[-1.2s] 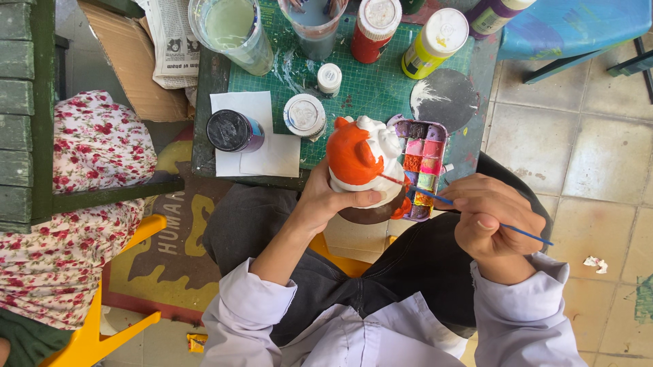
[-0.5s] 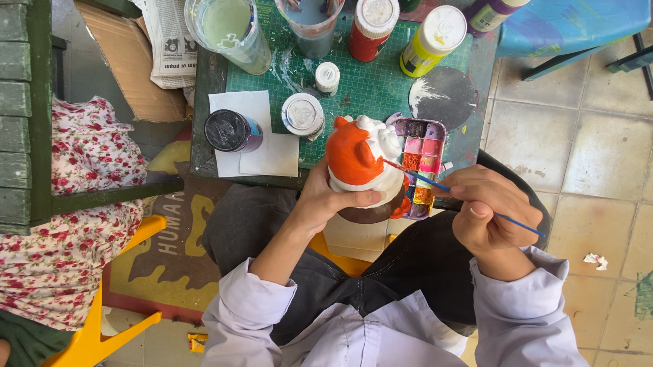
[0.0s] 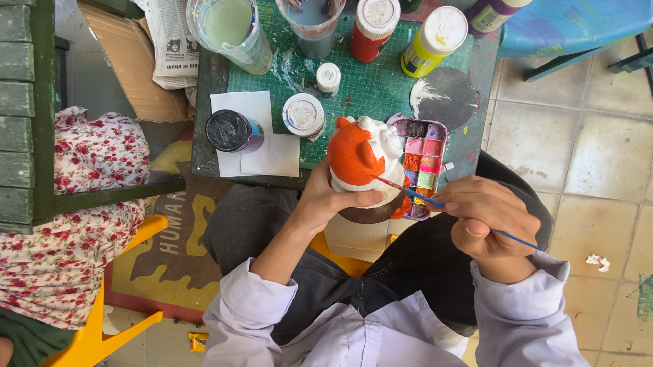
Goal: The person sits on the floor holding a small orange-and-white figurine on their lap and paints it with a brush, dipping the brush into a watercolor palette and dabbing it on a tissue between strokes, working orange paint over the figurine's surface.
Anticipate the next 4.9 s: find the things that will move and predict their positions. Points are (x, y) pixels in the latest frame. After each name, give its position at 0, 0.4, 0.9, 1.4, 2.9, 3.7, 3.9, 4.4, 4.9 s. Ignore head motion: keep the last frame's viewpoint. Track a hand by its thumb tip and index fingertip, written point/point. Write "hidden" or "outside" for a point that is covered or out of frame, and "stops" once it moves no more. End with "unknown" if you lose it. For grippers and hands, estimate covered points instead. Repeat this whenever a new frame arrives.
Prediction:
thin blue paintbrush: (457, 212) (458, 211) (456, 218) (457, 212) (453, 223) (441, 226) (416, 237) (450, 217) (444, 222)
left hand: (376, 200)/(367, 137) (377, 200)/(368, 137) (377, 201)/(368, 138) (377, 203)/(367, 141) (379, 199)/(368, 136) (385, 197)/(369, 132) (388, 197)/(368, 128) (390, 191)/(368, 128) (388, 187)/(365, 125)
right hand: (470, 224)/(455, 200) (470, 216)/(457, 199) (469, 234)/(458, 208) (467, 219)/(457, 203) (445, 229)/(448, 212) (422, 238)/(434, 217) (407, 251)/(420, 225) (434, 220)/(442, 208) (427, 224)/(439, 211)

